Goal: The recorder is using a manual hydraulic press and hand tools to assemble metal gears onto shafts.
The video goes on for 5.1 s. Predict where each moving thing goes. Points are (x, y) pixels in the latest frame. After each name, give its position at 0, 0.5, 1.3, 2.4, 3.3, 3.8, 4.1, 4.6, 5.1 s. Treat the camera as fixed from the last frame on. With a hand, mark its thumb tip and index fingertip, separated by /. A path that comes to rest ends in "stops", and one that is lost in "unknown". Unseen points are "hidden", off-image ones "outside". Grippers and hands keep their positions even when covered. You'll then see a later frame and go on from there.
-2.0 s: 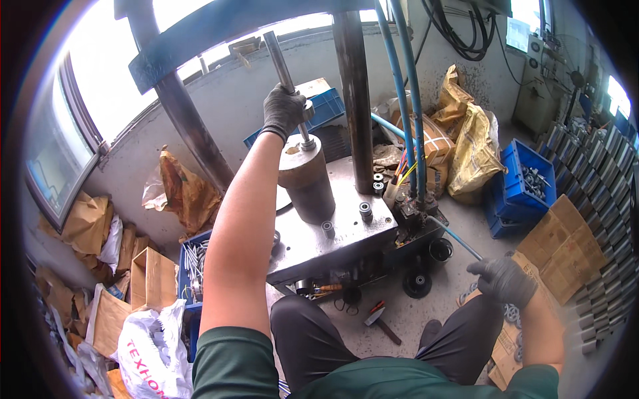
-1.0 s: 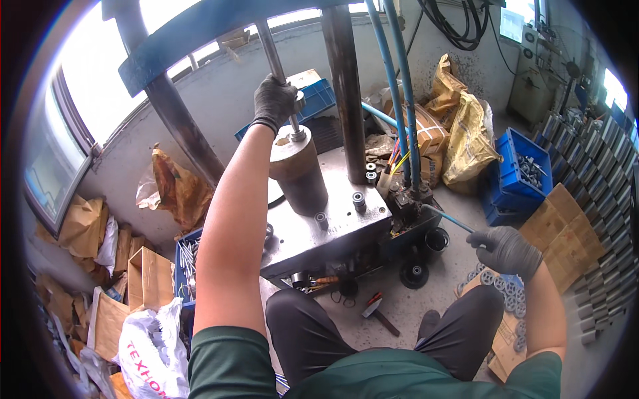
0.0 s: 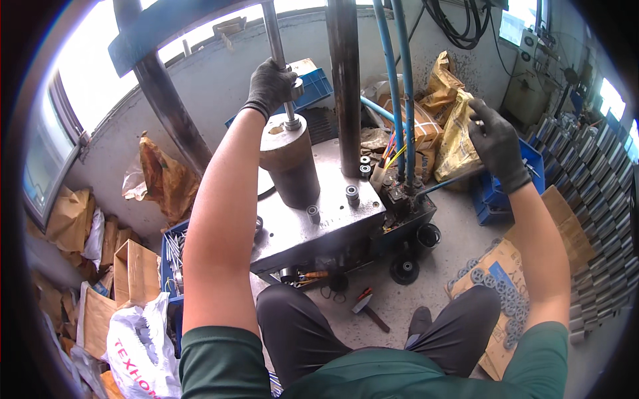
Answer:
blue press lever with chrome ball knob: (451, 181) (451, 211) (455, 225) (455, 224) (453, 220) (457, 165) (460, 165) (460, 202) (470, 211)
steel sleeve tube: (274, 38) (270, 39) (271, 35) (272, 36) (269, 37) (271, 36) (276, 34) (312, 182) (337, 208)
steel shaft with fitted gear and bearings: (292, 92) (291, 90) (291, 90) (292, 91) (289, 91) (291, 92) (293, 92) (364, 229) (363, 241)
left hand: (295, 75)/(289, 71) (295, 75)/(285, 71) (294, 76)/(285, 71) (295, 75)/(289, 72) (291, 73)/(284, 71) (293, 74)/(286, 72) (300, 77)/(291, 72) (370, 217)/(362, 194) (349, 220)/(359, 225)
right hand: (475, 123)/(474, 103) (480, 225)/(466, 205) (477, 264)/(472, 255) (477, 261)/(470, 252) (478, 245)/(474, 234) (467, 93)/(469, 92) (463, 99)/(474, 103) (492, 166)/(494, 163) (422, 254)/(423, 246)

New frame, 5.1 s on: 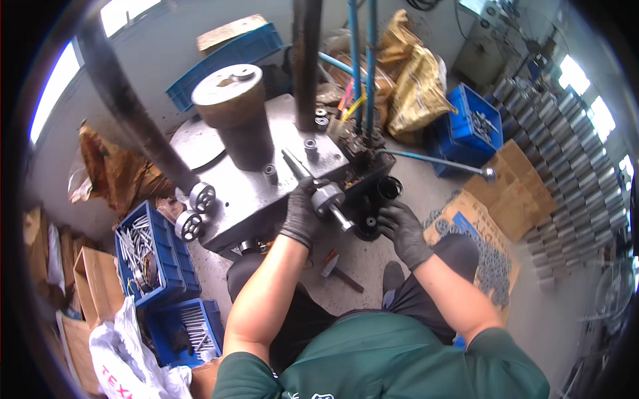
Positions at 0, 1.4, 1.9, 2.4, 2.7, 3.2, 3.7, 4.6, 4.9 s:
steel shaft with fitted gear and bearings: (329, 199) (504, 252) (524, 348) (511, 369) (501, 369) (503, 369) (503, 372) hidden hidden
left hand: (311, 177)/(322, 181) (342, 238)/(353, 221) (373, 234)/(373, 225) (375, 235)/(374, 224) (363, 233)/(363, 223) (377, 233)/(377, 222) (364, 230)/(365, 221) (359, 232)/(362, 221) (377, 242)/(381, 228)
right hand: (392, 207)/(390, 199) (503, 255)/(506, 235) (526, 349)/(535, 339) (514, 357)/(517, 357) (507, 360)/(508, 364) (508, 361)/(511, 367) (511, 367)/(512, 371) (510, 358)/(511, 360) (514, 370)/(517, 370)

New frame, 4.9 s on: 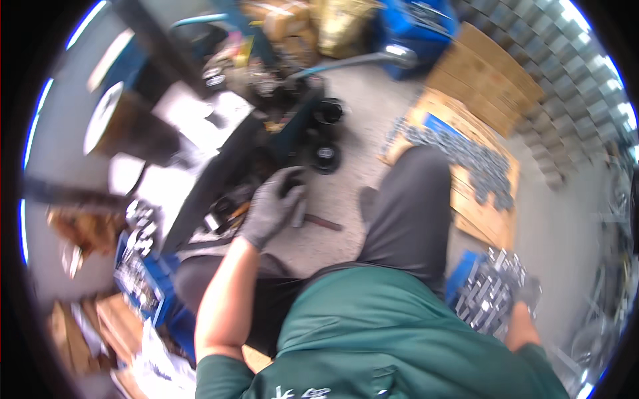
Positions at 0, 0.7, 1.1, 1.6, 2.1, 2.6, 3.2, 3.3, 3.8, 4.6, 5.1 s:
steel shaft: hidden hidden hidden hidden (310, 314) (194, 318) (283, 127) (287, 121) (288, 132) (276, 146) (276, 140)
round metal gear with holes: (143, 239) (143, 239) (143, 239) (143, 239) (143, 239) (143, 239) (145, 225) (145, 222) (158, 232) (172, 236) (144, 212)
left hand: (319, 181)/(321, 164) (156, 248)/(145, 237) (321, 313)/(315, 311) (314, 311)/(307, 309) (316, 310)/(315, 310) (217, 328)/(222, 329) (161, 204)/(141, 194) (157, 216)/(137, 212) (164, 227)/(157, 233) (164, 230)/(171, 226) (141, 211)/(142, 202)
right hand: (543, 293)/(547, 291) (515, 149)/(514, 145) (357, 109)/(353, 106) (373, 111)/(369, 108) (376, 114)/(375, 112) (259, 192)/(247, 184) (275, 127)/(274, 128) (280, 120)/(279, 122) (280, 130)/(281, 132) (271, 142)/(271, 145) (272, 141)/(271, 143)

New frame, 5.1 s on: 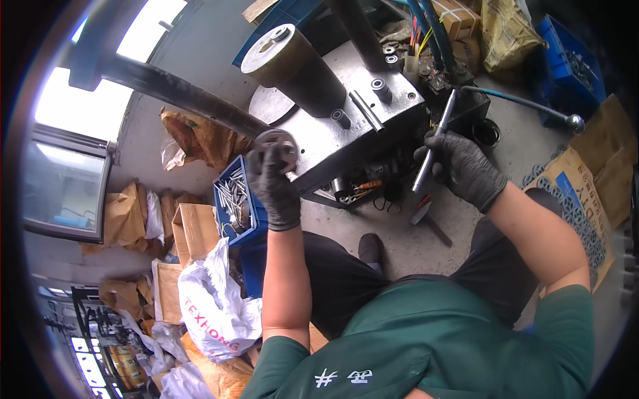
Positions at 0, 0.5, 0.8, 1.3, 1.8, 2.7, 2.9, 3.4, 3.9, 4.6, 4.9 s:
steel shaft: (434, 141) (450, 130) (445, 141) (424, 146) (408, 153) (389, 160) (394, 157) (408, 154) (405, 162) stops
round metal gear with holes: (278, 152) (409, 184) (413, 177) (405, 175) (401, 181) (401, 185) (404, 186) (413, 190) (414, 198) (424, 199) (422, 195)
small ball bearing: (377, 85) (377, 85) (377, 85) (377, 85) (377, 85) (382, 90) (379, 88) (383, 114) (402, 170) hidden hidden
left hand: (273, 149)/(275, 141) (390, 166)/(407, 171) (396, 162)/(414, 168) (393, 163)/(407, 168) (391, 168)/(404, 172) (391, 174)/(403, 176) (395, 175)/(406, 177) (403, 176)/(415, 182) (403, 175)/(416, 179) (420, 185)/(429, 184) (420, 184)/(428, 184)
right hand: (431, 140)/(429, 141) (429, 145)/(429, 130) (427, 157)/(426, 142) (409, 167)/(412, 156) (402, 173)/(402, 160) (384, 97)/(381, 88) (383, 93)/(380, 84) (393, 121)/(383, 107) (394, 172)/(394, 166) (387, 159)/(401, 163) (389, 156)/(402, 163)

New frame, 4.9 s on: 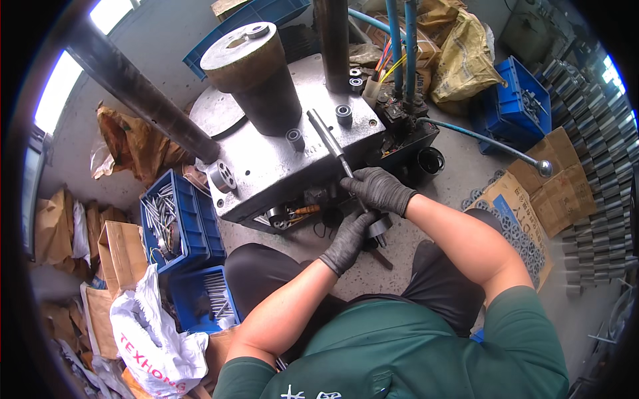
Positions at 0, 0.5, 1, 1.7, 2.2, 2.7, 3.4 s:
steel sleeve tube: (324, 133) (321, 129) (303, 153) (103, 36) outside outside outside
steel shaft: (357, 194) (352, 187) (343, 195) (167, 40) (193, 22) (197, 24) (204, 31)
round metal gear with holes: (375, 223) (365, 207) (341, 214) (191, 46) (199, 54) (216, 41) (211, 49)
small ball bearing: hidden hidden (348, 195) (152, 32) (194, 5) (189, 9) (196, 17)
left hand: (375, 212)/(380, 212) (363, 195)/(370, 193) (359, 212)/(353, 192) (192, 40)/(194, 33) (206, 40)/(205, 41) (218, 32)/(217, 30) (192, 50)/(189, 40)
right hand: (343, 182)/(353, 189) (342, 174)/(343, 166) (347, 214)/(345, 174) (350, 201)/(342, 165) (353, 227)/(339, 202) (355, 238)/(340, 222) (344, 223)/(338, 204)

